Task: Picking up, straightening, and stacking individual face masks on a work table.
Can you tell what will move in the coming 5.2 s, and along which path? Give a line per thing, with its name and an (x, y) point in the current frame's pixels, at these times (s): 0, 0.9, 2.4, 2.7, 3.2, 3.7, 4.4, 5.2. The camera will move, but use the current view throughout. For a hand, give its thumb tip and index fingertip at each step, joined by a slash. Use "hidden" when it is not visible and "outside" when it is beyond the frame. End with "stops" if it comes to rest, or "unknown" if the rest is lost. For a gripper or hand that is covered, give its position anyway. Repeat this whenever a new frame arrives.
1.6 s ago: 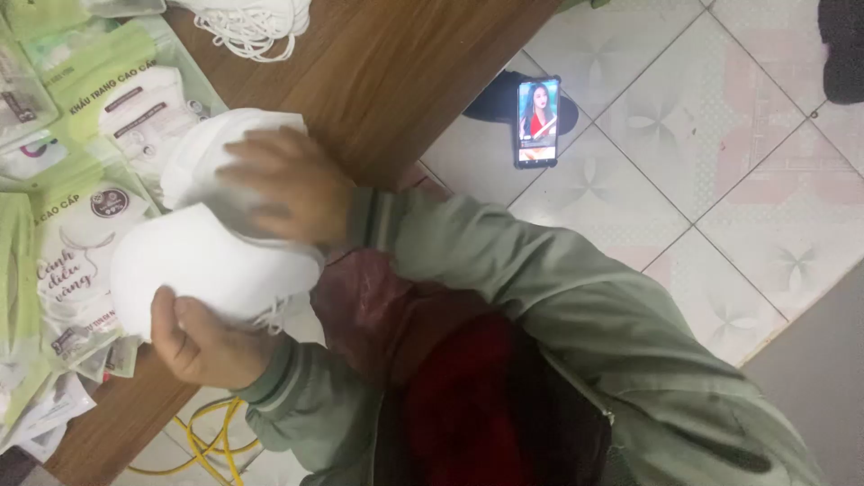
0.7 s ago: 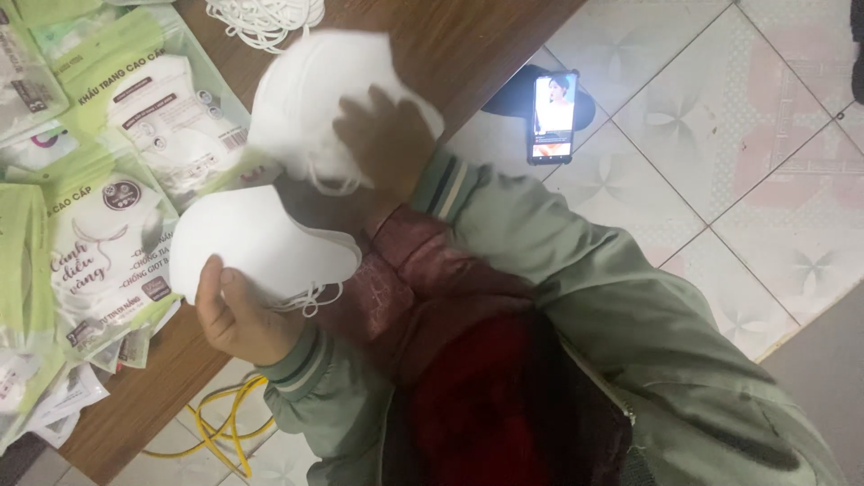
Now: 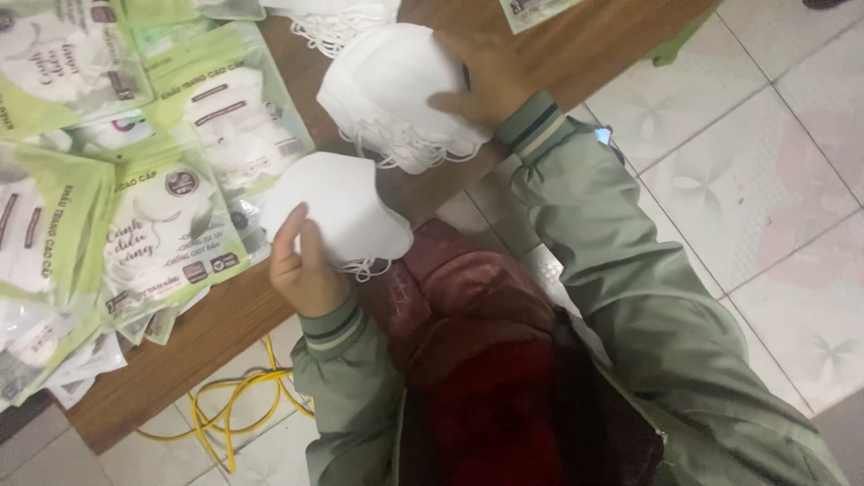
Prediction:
small stack of white masks: (337, 209) (311, 218) (354, 213) (330, 215) (348, 220) (362, 213) (343, 220) (358, 216)
loose pile of white masks: (398, 92) (321, 115) stops
white face mask: hidden hidden (394, 126) (371, 208) (355, 223) hidden hidden hidden
white face mask: hidden hidden hidden hidden (389, 103) (403, 87) (387, 196) hidden
left hand: (307, 225)/(303, 208) (311, 233)/(310, 211) (313, 208)/(324, 192) (310, 212)/(333, 206) (318, 210)/(334, 208) (323, 212)/(334, 194) (319, 215)/(335, 198) (319, 215)/(326, 194)
right hand: (431, 102)/(435, 32) (390, 136)/(389, 128) (413, 61)/(419, 57) (383, 156)/(384, 148) (356, 178)/(362, 164) (410, 100)/(415, 25) (401, 129)/(402, 126) (392, 81)/(401, 36)

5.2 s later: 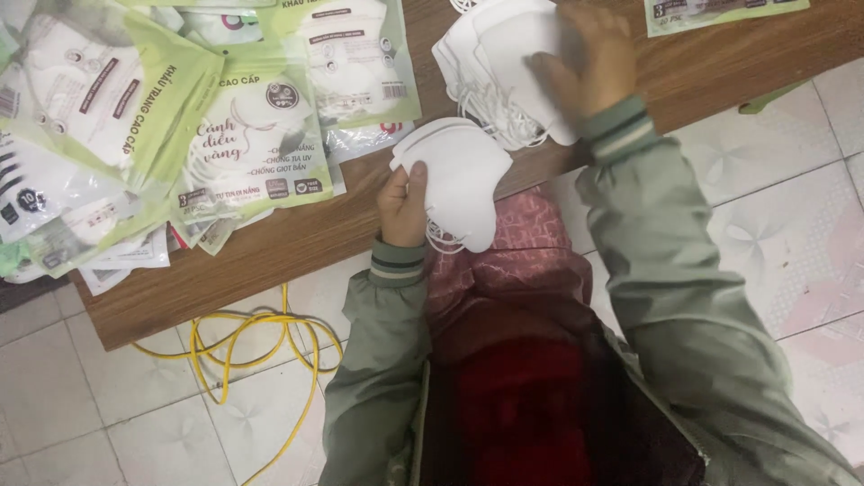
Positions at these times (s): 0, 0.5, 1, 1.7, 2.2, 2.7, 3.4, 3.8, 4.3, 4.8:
small stack of white masks: (454, 178) (455, 178) (449, 177) (459, 179) (453, 178) (453, 182) (457, 180) (447, 195) (454, 184) (461, 188)
white face mask: (527, 70) (532, 72) (460, 180) hidden hidden hidden hidden hidden hidden hidden
white face mask: hidden hidden (533, 67) (516, 61) (528, 105) (459, 192) hidden hidden hidden hidden
white face mask: hidden hidden hidden hidden hidden (533, 62) (521, 67) (496, 144) (464, 191) hidden
left hand: (420, 166)/(427, 149) (419, 166)/(426, 148) (403, 158)/(428, 155) (431, 173)/(433, 157) (424, 168)/(430, 159) (422, 163)/(430, 157) (424, 166)/(427, 149) (422, 165)/(424, 148) (421, 162)/(430, 155) (431, 173)/(417, 145)
right hand: (533, 51)/(558, 8) (552, 28)/(564, 23) (473, 139)/(481, 134) (525, 63)/outside (551, 32)/(565, 29) (468, 136)/(470, 126) (547, 46)/(540, 20) (504, 92)/(508, 86) (469, 133)/(470, 119) (521, 57)/outside

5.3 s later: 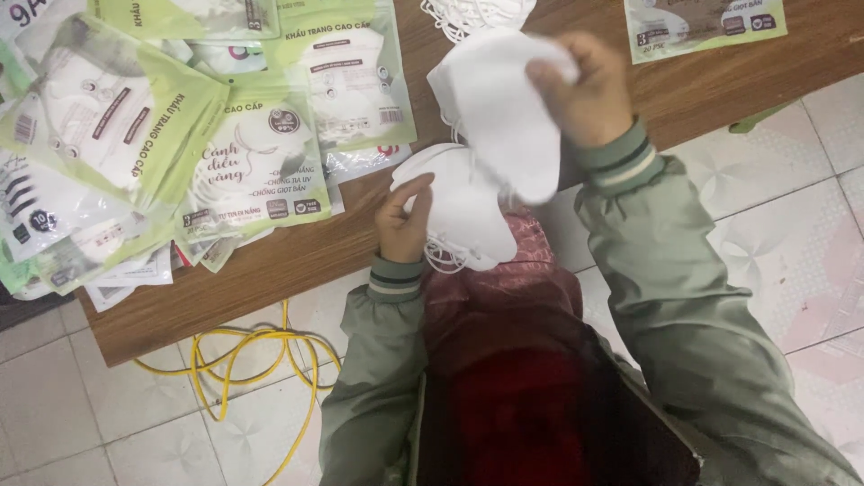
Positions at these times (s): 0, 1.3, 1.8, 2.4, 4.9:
small stack of white masks: (455, 205) (455, 203) (454, 203) (452, 201) (471, 195)
loose pile of white masks: (466, 81) (550, 80) (551, 79) (545, 82) (563, 89)
left hand: (427, 191)/(431, 177) (422, 188)/(426, 175) (421, 186)/(427, 174) (418, 185)/(423, 169) (430, 169)/(445, 177)
right hand: (529, 64)/(536, 58) (565, 41)/(560, 38) (554, 62)/(576, 3) (581, 28)/(572, 13) (588, 57)/(606, 85)

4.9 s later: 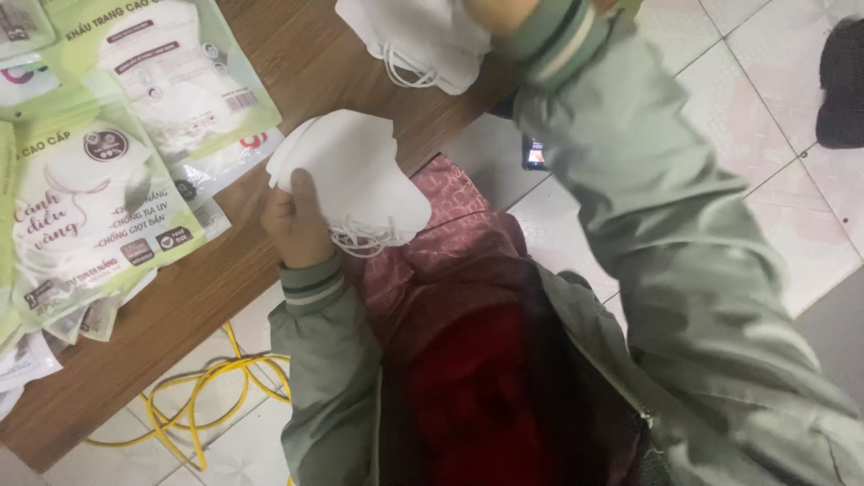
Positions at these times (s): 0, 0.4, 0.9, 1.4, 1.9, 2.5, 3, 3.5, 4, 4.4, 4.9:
small stack of white masks: (351, 178) (350, 185) (352, 186) (353, 185) (335, 121) (291, 151) (285, 181) (302, 195) (291, 201) (306, 214) (279, 220)
loose pile of white masks: (416, 34) (416, 34) (416, 34) (399, 27) (398, 23) (408, 24) stops
white face mask: hidden hidden hidden hidden hidden (398, 13) (375, 11) (311, 190) (298, 198) hidden hidden
batch of white masks: hidden hidden hidden hidden hidden hidden (281, 109) (281, 109) (281, 109) (281, 109) (310, 102)
left hand: (291, 164)/(316, 167) (278, 180)/(300, 155) (299, 176)/(312, 161) (302, 174)/(314, 202) (288, 100)/(294, 90) (214, 178)/(219, 143) (224, 197)/(228, 173) (217, 203)/(242, 175) (260, 199)/(209, 173) (277, 214)/(268, 198) (237, 228)/(222, 216)
right hand: outside/(456, 11) (356, 118)/(355, 124) (356, 98)/(355, 111) (392, 27)/outside (387, 14)/outside outside outside (309, 136)/(306, 126) (301, 161)/(287, 111) (349, 108)/(331, 85) (349, 165)/(325, 102)

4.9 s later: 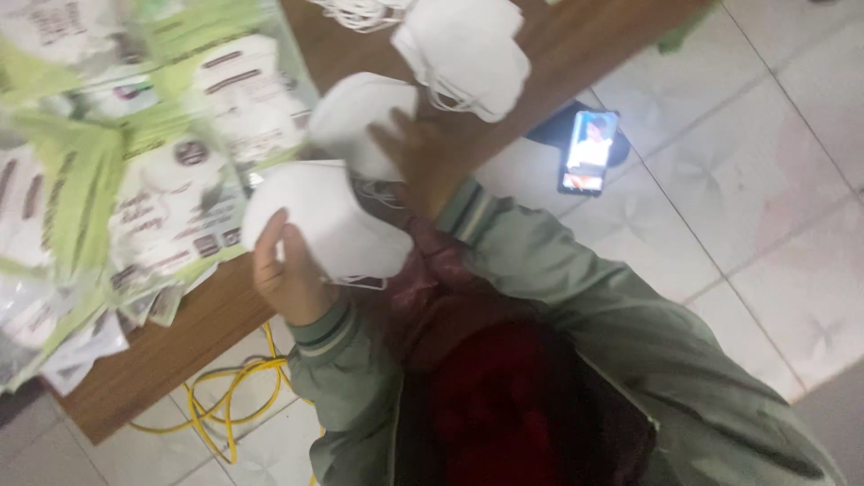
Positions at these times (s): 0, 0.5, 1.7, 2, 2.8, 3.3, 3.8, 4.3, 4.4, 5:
small stack of white masks: (327, 223) (341, 215) (365, 215) (372, 189) (364, 201) (372, 195) (370, 195) (361, 203) (363, 200) (373, 193)
loose pile of white masks: (463, 54) (463, 54) (438, 44) stops
batch of white masks: (362, 121) (441, 37) hidden hidden hidden hidden hidden hidden hidden hidden
white face mask: hidden hidden (438, 41) (433, 53) (371, 194) hidden hidden hidden hidden hidden
white face mask: hidden hidden hidden hidden hidden (432, 53) (425, 59) (392, 164) (380, 180) hidden
left hand: (291, 228)/(280, 216) (310, 220)/(305, 205) (330, 214)/(326, 199) (347, 188)/(344, 173) (317, 183)/(339, 181) (341, 185)/(340, 170) (323, 188)/(334, 168) (324, 187)/(335, 168) (313, 187)/(338, 174) (333, 187)/(338, 168)
right hand: (391, 179)/(375, 122) (435, 110)/(456, 36) (440, 83)/outside (439, 87)/outside (385, 146)/(381, 130) (440, 63)/outside (445, 37)/(448, 19) (402, 106)/(401, 100) (392, 121)/(390, 111) (406, 85)/(399, 73)

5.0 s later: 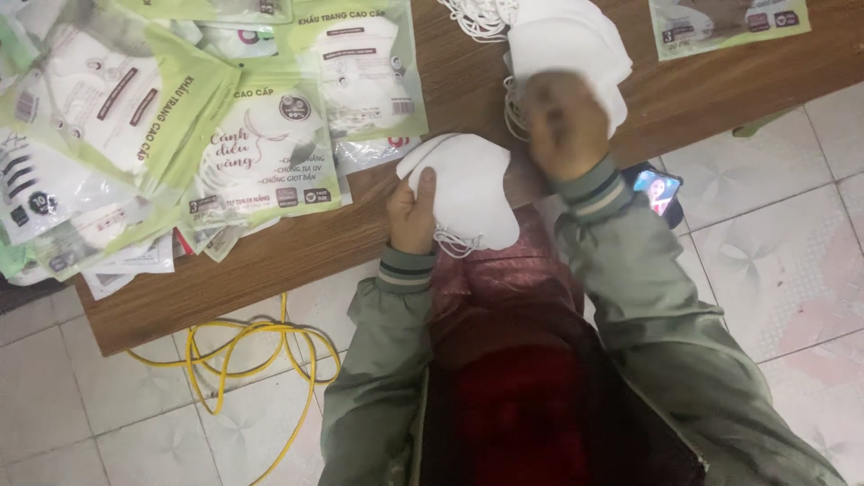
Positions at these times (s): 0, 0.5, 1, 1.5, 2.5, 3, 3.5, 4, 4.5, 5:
small stack of white masks: (462, 189) (462, 189) (465, 193) (472, 194) (483, 196) stops
white face mask: hidden (551, 79) (529, 113) (476, 190) hidden hidden hidden hidden hidden hidden
white face mask: hidden hidden hidden hidden (549, 66) (510, 169) (479, 190) hidden hidden hidden
left hand: (429, 173)/(435, 157) (430, 171)/(435, 154) (433, 173)/(398, 140) (439, 173)/(440, 165) (447, 175)/(451, 161) (440, 172)/(443, 160) (435, 171)/(448, 185) (448, 169)/(457, 160) (447, 173)/(454, 161) (441, 174)/(443, 161)
right hand: (536, 98)/(531, 86) (554, 81)/(595, 24) (558, 99)/(574, 65) (482, 154)/(495, 123) (538, 77)/(582, 54) (519, 151)/(523, 101) (472, 188)/(479, 130) (522, 128)/(534, 90) (553, 78)/(603, 7) (549, 76)/(589, 0)

